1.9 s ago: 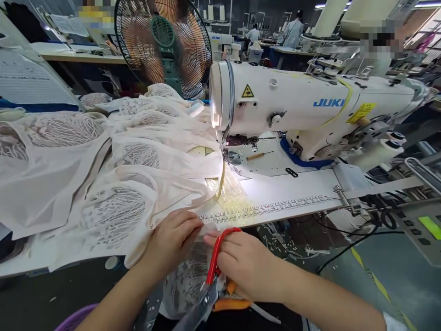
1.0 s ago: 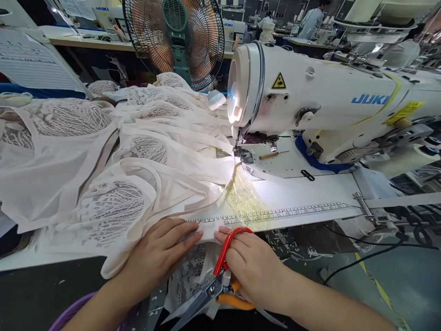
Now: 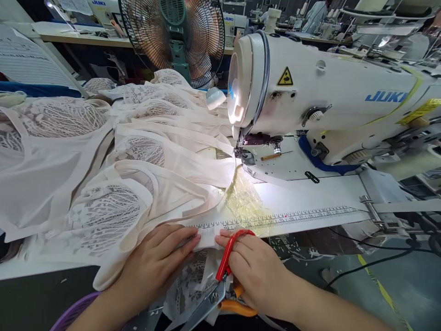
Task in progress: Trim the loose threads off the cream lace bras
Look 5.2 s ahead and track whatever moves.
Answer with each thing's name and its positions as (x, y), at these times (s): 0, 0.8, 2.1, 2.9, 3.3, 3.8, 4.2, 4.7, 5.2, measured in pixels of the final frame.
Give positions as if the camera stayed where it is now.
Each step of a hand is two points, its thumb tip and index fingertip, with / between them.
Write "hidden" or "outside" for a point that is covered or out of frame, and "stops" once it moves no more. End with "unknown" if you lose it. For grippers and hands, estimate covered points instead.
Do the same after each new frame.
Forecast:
red and orange scissors: (225, 283) (225, 281) outside (348, 276) (329, 232) (314, 163) (287, 152) stops
small black seam ripper: (312, 177) (312, 177) (312, 177) (312, 177) (312, 177) (312, 175) (312, 173) (312, 170) (296, 178)
cream lace bra: (196, 276) (198, 272) outside outside (271, 301) (252, 249) (243, 239) (251, 234) (228, 241)
left hand: (189, 251)/(203, 238) (188, 250)/(203, 238) (219, 305)/(211, 311) (288, 293)/(274, 282) (261, 236)/(252, 234) (250, 213)/(251, 210) (234, 225)/(243, 216) (229, 228)/(238, 210) (225, 232)/(232, 216)
right hand: (233, 272)/(217, 254) (233, 266)/(217, 252) (336, 324)/(328, 327) (318, 289)/(317, 279) (301, 240)/(301, 235) (309, 173)/(312, 173) (283, 154)/(288, 154) (319, 171)/(319, 172) (297, 181)/(296, 179)

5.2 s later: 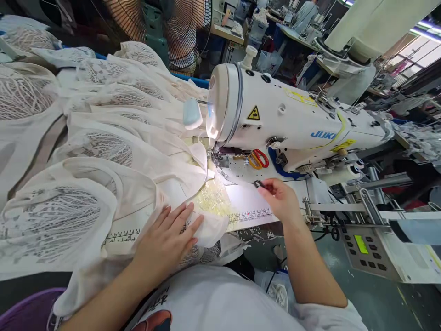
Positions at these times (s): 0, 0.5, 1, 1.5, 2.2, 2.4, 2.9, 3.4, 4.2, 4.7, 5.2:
small black seam ripper: (259, 185) (202, 211) (215, 215) (199, 212) (204, 213) (214, 215) (222, 215) (210, 215) (228, 215) (221, 214) (232, 214)
cream lace bra: (196, 241) (190, 245) (196, 245) (195, 245) (199, 243) (200, 241) (213, 240) (214, 242) (218, 238) (223, 238) (223, 236)
left hand: (194, 233)/(202, 218) (196, 236)/(203, 219) (196, 234)/(203, 219) (198, 234)/(201, 220) (200, 235)/(204, 218) (200, 234)/(203, 218) (213, 240)/(213, 219) (216, 243)/(213, 222) (212, 241)/(218, 219) (222, 242)/(221, 218) (216, 241)/(223, 219)
right hand: (259, 188)/(258, 186) (207, 214)/(208, 220) (223, 218)/(221, 224) (206, 215)/(207, 219) (212, 215)/(210, 221) (224, 220)/(220, 225) (226, 218)/(225, 221) (214, 216)/(216, 221) (233, 213)/(235, 220) (223, 214)/(226, 219) (237, 215)/(238, 220)

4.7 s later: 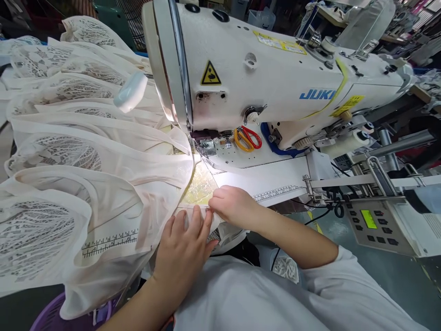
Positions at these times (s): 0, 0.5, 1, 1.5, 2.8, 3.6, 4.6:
small black seam ripper: (209, 207) (222, 206) (223, 206) (268, 162) (264, 161) stops
cream lace bra: (214, 232) (214, 229) (214, 229) (207, 238) (205, 237) (198, 249) hidden
left hand: (212, 236)/(210, 211) (207, 235)/(212, 212) (207, 235)/(213, 211) (205, 245)/(211, 223) (200, 247)/(209, 227) (188, 252)/(191, 233) unknown
right hand: (212, 206)/(216, 211) (227, 206)/(229, 211) (226, 206)/(230, 211) (268, 162)/(270, 160) (209, 196)/(209, 196) (192, 212)/(190, 210) (246, 236)/(247, 255)

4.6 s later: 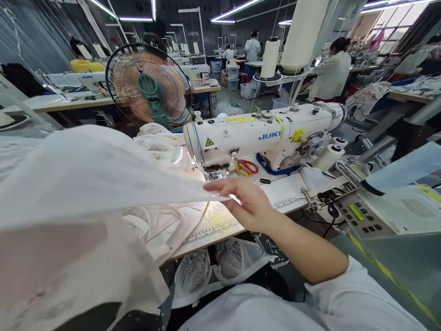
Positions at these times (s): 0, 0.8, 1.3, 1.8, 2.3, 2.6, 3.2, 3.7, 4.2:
cream lace bra: (86, 207) (122, 209) (133, 204) (130, 209) (142, 220) (140, 218) (146, 215) (143, 212) (144, 217)
right hand: (225, 200)/(223, 201) (194, 205)/(186, 203) (217, 205)/(207, 200) (208, 201)/(203, 202) (219, 198)/(217, 201) (213, 209)/(208, 201) (207, 208)/(208, 196) (210, 205)/(207, 198) (211, 204)/(209, 203)

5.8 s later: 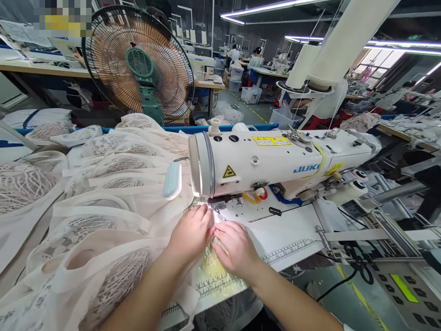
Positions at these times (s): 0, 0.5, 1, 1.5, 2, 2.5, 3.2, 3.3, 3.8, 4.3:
cream lace bra: (114, 280) (111, 273) (114, 268) (114, 271) (116, 270) (115, 265) (115, 252) (115, 249) (120, 233) (126, 220)
right hand: (216, 244)/(211, 236) (217, 243)/(212, 238) (218, 242)/(211, 238) (220, 240)/(214, 241) (219, 241)/(213, 240) (219, 240)/(214, 239) (220, 237)/(215, 237) (220, 237)/(216, 237) (224, 234)/(219, 239) (226, 233)/(221, 238)

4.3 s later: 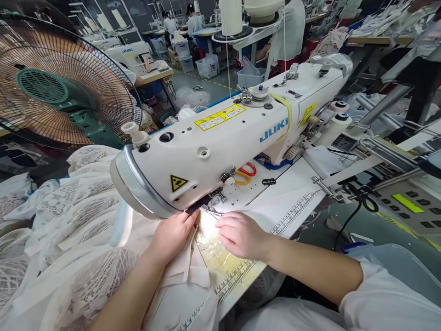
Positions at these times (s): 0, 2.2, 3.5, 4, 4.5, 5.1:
red and orange scissors: (243, 174) (246, 183) (197, 272) (198, 273) outside outside
cream lace bra: (103, 280) (106, 286) outside outside hidden hidden
left hand: (191, 219)/(199, 212) (166, 220)/(174, 213) outside/(136, 317) outside/(197, 319) unknown
right hand: (222, 234)/(221, 240) (235, 187)/(234, 180) (210, 284)/(206, 289) (212, 292)/(209, 293) unknown

